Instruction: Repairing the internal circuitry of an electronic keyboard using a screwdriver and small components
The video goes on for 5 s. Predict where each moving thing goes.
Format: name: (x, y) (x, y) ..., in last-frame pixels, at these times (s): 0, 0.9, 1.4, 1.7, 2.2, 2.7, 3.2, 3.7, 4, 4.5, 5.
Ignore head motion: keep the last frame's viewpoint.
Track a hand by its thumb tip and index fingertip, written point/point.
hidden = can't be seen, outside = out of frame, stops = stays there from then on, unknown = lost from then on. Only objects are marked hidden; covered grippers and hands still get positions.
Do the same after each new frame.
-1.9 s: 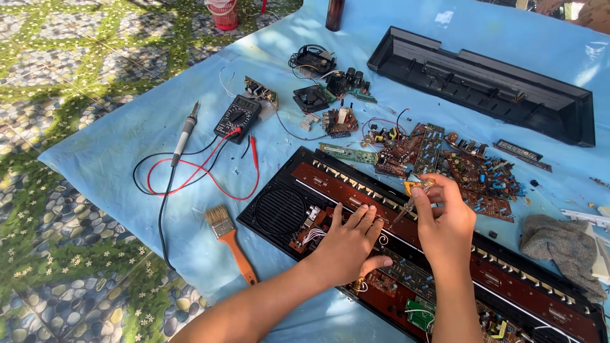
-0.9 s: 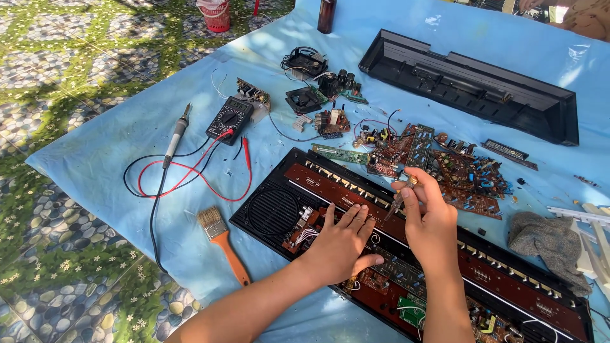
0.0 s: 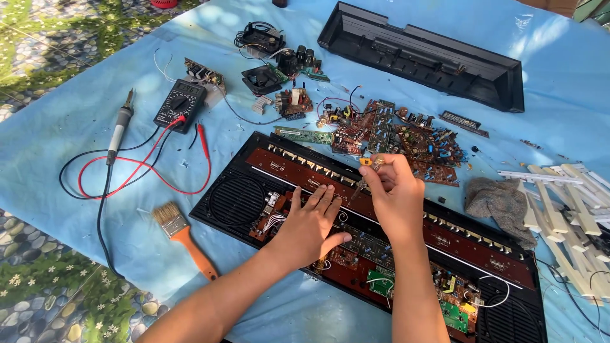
right hand: (365, 168)/(374, 163) (370, 165)/(386, 150) (377, 161)/(387, 156) (372, 161)/(384, 157) (370, 161)/(381, 155) (370, 162)/(381, 155) (371, 163)/(376, 149) (368, 164)/(373, 153) (371, 164)/(373, 151) (366, 167)/(374, 160) (366, 167)/(373, 159)

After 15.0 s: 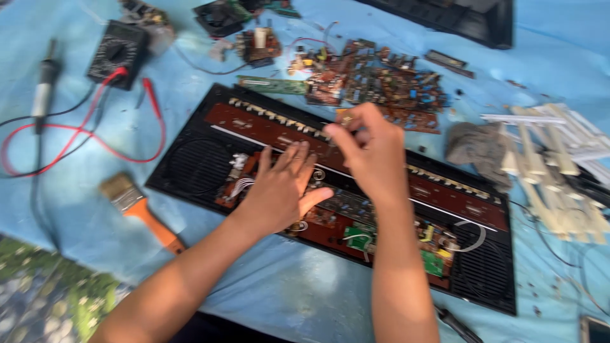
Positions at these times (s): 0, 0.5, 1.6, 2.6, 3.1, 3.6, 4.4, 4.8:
left hand: (336, 193)/(313, 159) (319, 195)/(309, 159) (321, 192)/(310, 158) (328, 191)/(310, 160) (330, 189)/(312, 158) (329, 191)/(313, 159) (326, 187)/(313, 160) (324, 179)/(316, 157)
right hand: (330, 129)/(340, 121) (325, 127)/(345, 133) (334, 121)/(344, 137) (335, 125)/(343, 133) (329, 129)/(342, 137) (336, 129)/(347, 135) (338, 130)/(344, 130) (339, 131)/(335, 125)

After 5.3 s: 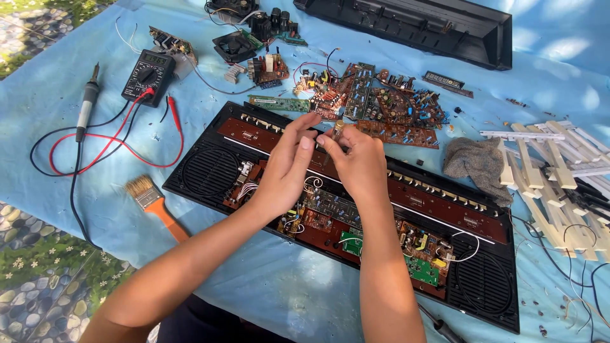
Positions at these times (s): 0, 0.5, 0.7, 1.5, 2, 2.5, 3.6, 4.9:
left hand: (307, 139)/(314, 116) (383, 103)/(387, 132) (366, 95)/(386, 99) (364, 123)/(358, 142) (353, 122)/(342, 136) (350, 109)/(343, 132) (361, 110)/(350, 130) (349, 86)/(346, 126)
right hand: (327, 138)/(329, 140) (332, 135)/(333, 136) (322, 169)/(326, 142) (325, 115)/(332, 86) (332, 115)/(326, 83) (308, 123)/(348, 80) (316, 122)/(333, 81) (313, 134)/(357, 94)

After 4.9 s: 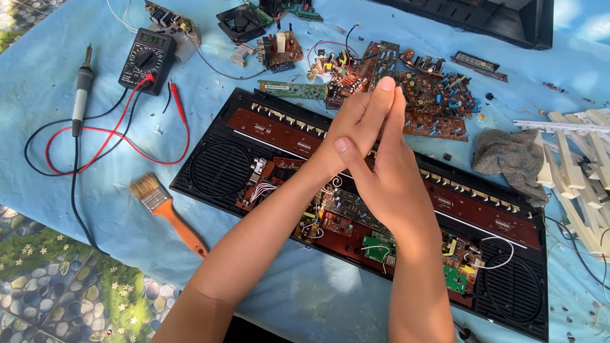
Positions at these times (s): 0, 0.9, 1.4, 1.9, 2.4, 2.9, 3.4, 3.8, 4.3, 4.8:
left hand: (390, 82)/(380, 128) (383, 84)/(378, 135) (363, 80)/(358, 120) (397, 86)/(376, 131) (383, 78)/(360, 116) (375, 78)/(365, 120) (385, 85)/(366, 125) (383, 82)/(365, 122) (377, 82)/(362, 125) (388, 85)/(365, 126)
right hand: (343, 139)/(395, 89) (344, 148)/(388, 90) (357, 143)/(392, 102) (338, 177)/(356, 137) (313, 210)/(338, 148) (312, 227)/(336, 178) (313, 219)/(341, 165) (310, 217)/(344, 151) (304, 233)/(326, 189) (312, 209)/(345, 157)

